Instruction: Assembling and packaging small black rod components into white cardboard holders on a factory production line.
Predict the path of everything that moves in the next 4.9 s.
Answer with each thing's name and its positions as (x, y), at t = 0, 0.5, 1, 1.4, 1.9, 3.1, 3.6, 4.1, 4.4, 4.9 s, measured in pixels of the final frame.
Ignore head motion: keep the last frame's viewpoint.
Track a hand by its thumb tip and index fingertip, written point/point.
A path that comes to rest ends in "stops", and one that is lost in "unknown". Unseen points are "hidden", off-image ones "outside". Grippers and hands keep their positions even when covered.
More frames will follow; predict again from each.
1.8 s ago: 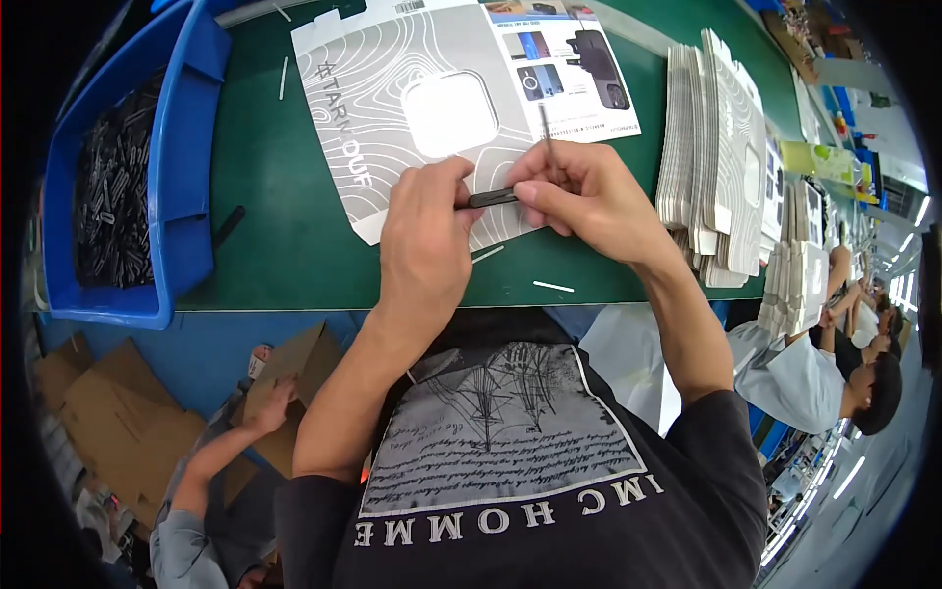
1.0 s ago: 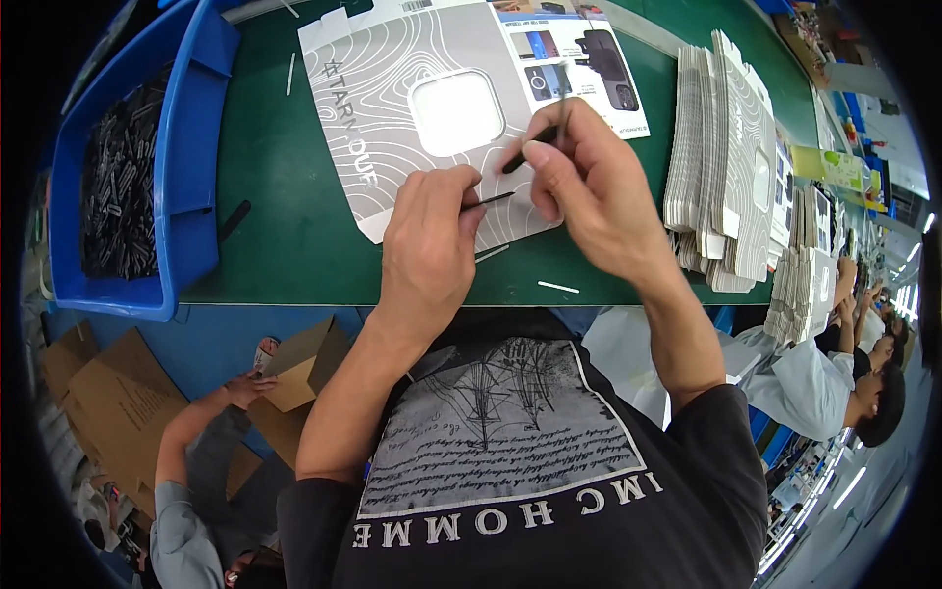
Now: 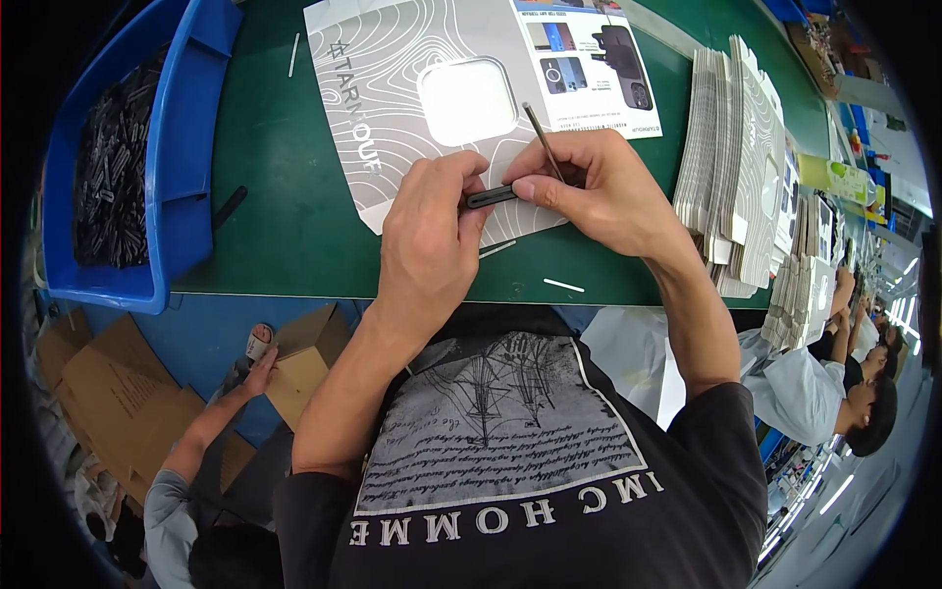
thin metal tool: (545, 144) (539, 133) (527, 135) (517, 182) (524, 173) (512, 199) (564, 200) (557, 197) (564, 193) (578, 168)
black slotted plastic clip: (492, 196) (500, 194) (501, 189) (495, 191) (498, 195) (503, 194) (513, 189) (516, 188) (517, 186) (533, 191)
left hand: (476, 212)/(486, 168) (468, 212)/(465, 206) (467, 205)/(473, 196) (467, 206)/(477, 199) (459, 219)/(474, 191) (477, 224)/(485, 160) (500, 211)/(519, 158) (501, 208)/(523, 163) (506, 206)/(528, 166) (516, 211)/(541, 163)
right hand: (523, 194)/(517, 190) (533, 193)/(524, 194) (538, 189)/(533, 190) (539, 196)/(534, 188) (543, 191)/(533, 181) (585, 201)/(580, 192) (616, 212)/(612, 207) (610, 212)/(608, 211) (609, 212)/(618, 209) (562, 195)/(563, 196)

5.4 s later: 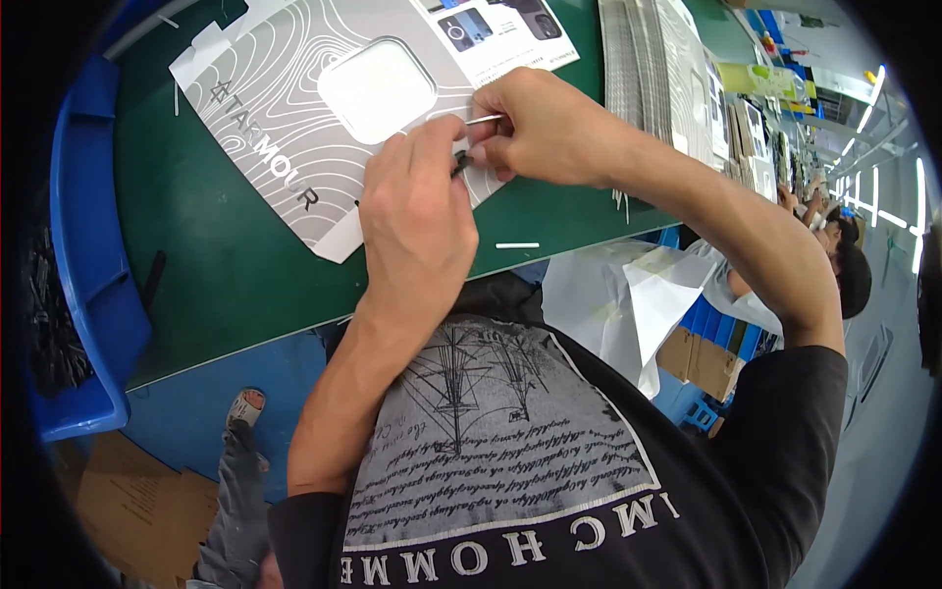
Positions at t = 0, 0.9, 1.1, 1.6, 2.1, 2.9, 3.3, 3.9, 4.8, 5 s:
thin metal tool: (487, 119) (510, 152) (505, 156) (502, 157) (494, 162) (675, 123) (705, 120) (719, 124) hidden hidden
flat printed carton: (390, 82) (396, 77) (392, 80) (391, 83) (390, 83) hidden outside (728, 12) stops
flat printed carton: (698, 85) (698, 85) (698, 85) (698, 85) (698, 85) (698, 85) (645, 92) (707, 98) (360, 97) (374, 120)
black slotted plastic clip: (461, 162) (459, 162) (457, 161) (457, 161) (458, 160) (813, 42) outside outside stops
black plastic hang tab: hidden hidden hidden hidden hidden (825, 50) outside outside stops
left hand: (446, 189)/(470, 136) (446, 198)/(462, 158) (448, 199)/(464, 160) (446, 202)/(464, 162) (452, 204)/(465, 164) outside outside (702, 151)/(729, 80) (446, 283)/(403, 206) (400, 301)/(390, 231)
right hand: (496, 161)/(503, 161) (550, 147)/(558, 142) (547, 151)/(561, 147) (554, 151)/(565, 148) (553, 156)/(563, 147) (752, 127)/(743, 129) (713, 134)/(708, 130) (725, 132)/(714, 130) unknown

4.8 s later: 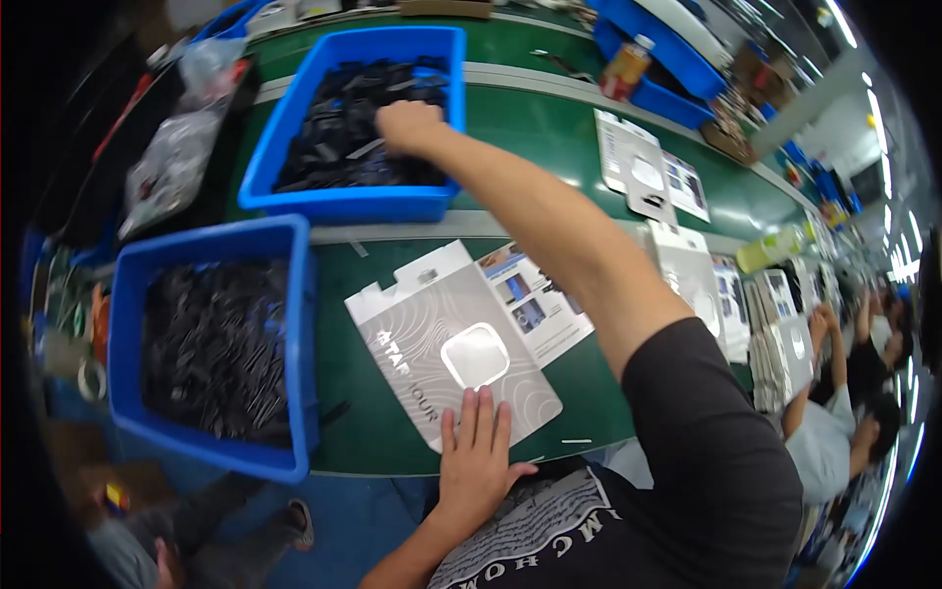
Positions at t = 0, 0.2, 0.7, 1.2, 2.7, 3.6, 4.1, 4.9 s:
thin metal tool: (368, 147) (359, 109) (664, 375) (628, 348) (247, 331) (559, 348) (540, 357) (584, 366)
flat printed carton: (483, 331) (491, 344) (563, 289) (551, 291) (500, 329) (505, 323) (505, 327) (517, 341)
black plastic hang tab: hidden hidden (616, 349) (582, 349) hidden hidden hidden (531, 395)
left hand: (529, 457)/(507, 407) (497, 465)/(497, 421) (558, 361)/(551, 350) (559, 362)/(557, 349) (554, 377)/(553, 371) (512, 392)/(515, 375) (508, 405)/(512, 384) (518, 401)/(523, 388)
right hand: (398, 141)/(399, 133) (397, 120)/(398, 114) (610, 349)/(607, 348) (579, 350)/(578, 365) (271, 301)/(268, 301) (547, 378)/(543, 370) (535, 391)/(531, 381) (547, 397)/(541, 386)

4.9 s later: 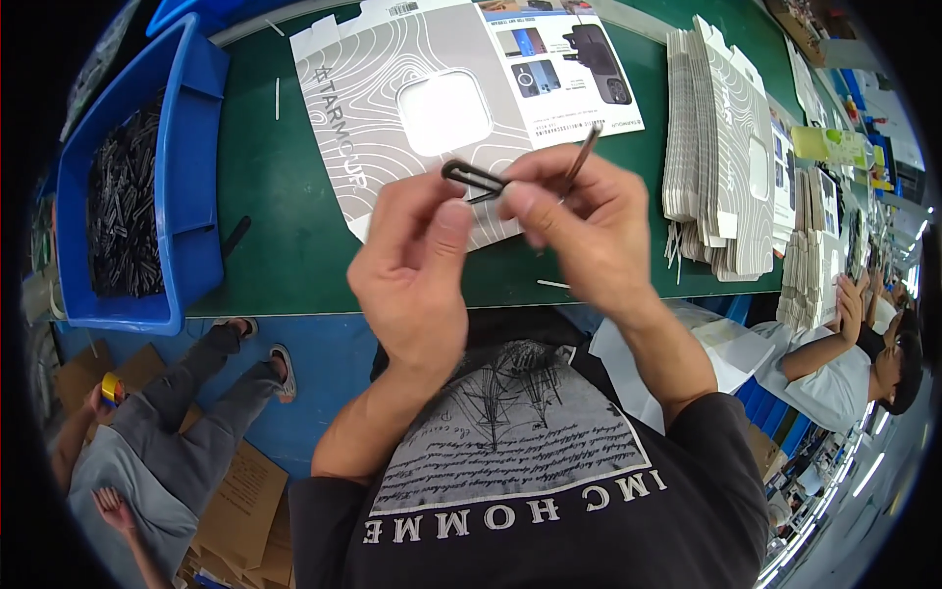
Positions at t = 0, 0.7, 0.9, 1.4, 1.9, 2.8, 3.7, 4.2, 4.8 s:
thin metal tool: (577, 165) (524, 166) (523, 167) (510, 164) (506, 151) (506, 156) (494, 166) (514, 198) (485, 200)
black slotted plastic clip: (475, 177) (488, 204) (488, 203) (485, 204) (488, 198) (490, 201) (490, 195) (481, 194) (481, 198)
left hand: (459, 205)/(469, 184) (461, 215)/(471, 210) (461, 214)/(470, 209) (458, 215)/(470, 219) (457, 213)/(464, 202) (465, 217)/(471, 201) (465, 226)/(470, 215) (476, 229)/(472, 177) (476, 227)/(476, 170)
right hand: (509, 206)/(502, 186) (518, 207)/(507, 193) (516, 207)/(507, 193) (517, 201)/(508, 196) (522, 195)/(509, 193) (531, 197)/(521, 196) (534, 187)/(541, 182) (572, 200)/(555, 184) (551, 202)/(549, 195)

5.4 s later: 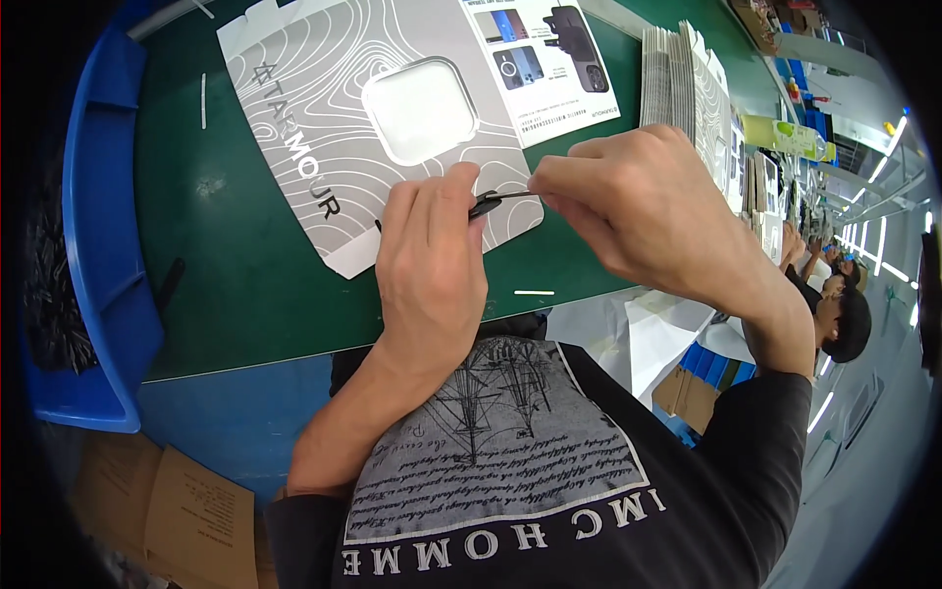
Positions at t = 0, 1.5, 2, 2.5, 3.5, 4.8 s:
thin metal tool: (518, 194) (718, 138) (735, 158) (733, 171) outside hidden
flat printed carton: (434, 103) (545, 68) outside outside stops
flat printed carton: (715, 115) (715, 115) (647, 119) (686, 144) (446, 116) (537, 76)
black slotted plastic clip: (484, 203) (826, 232) outside (830, 115) stops
black plastic hang tab: hidden (821, 252) outside (827, 118) stops
left hand: (471, 226)/(485, 170) (486, 220)/(495, 141) outside (683, 170)/(691, 97) (508, 296)/(484, 201) (533, 230)/(532, 218)
right hand: (585, 200)/(581, 191) (722, 164)/(711, 162) (739, 172)/(734, 166) (734, 174)/(729, 170) outside (588, 182)/(580, 186)

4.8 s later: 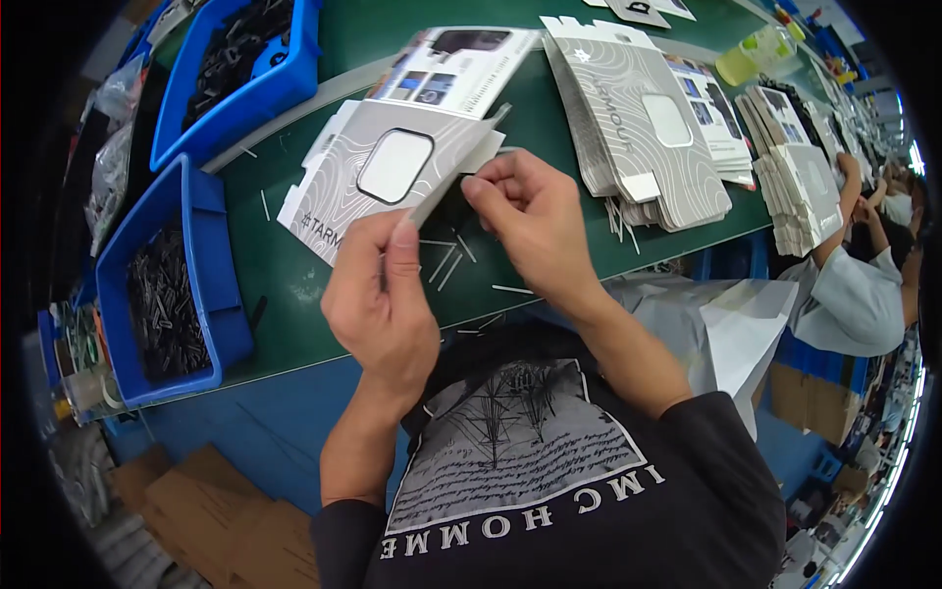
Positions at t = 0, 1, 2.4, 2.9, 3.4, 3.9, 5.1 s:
thin metal tool: hidden (508, 173) (197, 279) (283, 238) (438, 188) (433, 198) (439, 204)
flat printed carton: (415, 140) (405, 161) (396, 214) (376, 187) (394, 185) stops
black slotted plastic clip: hidden hidden hidden (278, 148) (421, 241) (419, 253) (424, 253)
black plastic hang tab: (461, 199) (445, 205) hidden (427, 247) (427, 250) hidden hidden
left hand: (414, 233)/(421, 227) (445, 231)/(443, 220) (472, 243)/(467, 237) (423, 259)/(415, 233) (419, 270)/(392, 229) (418, 272)/(390, 230) (402, 270)/(410, 271)
right hand: (484, 190)/(485, 196) (483, 188)/(471, 185) (214, 245)/(215, 242) (296, 178)/(301, 171) (443, 235)/(439, 232) (440, 240)/(436, 240) (447, 240)/(443, 245)

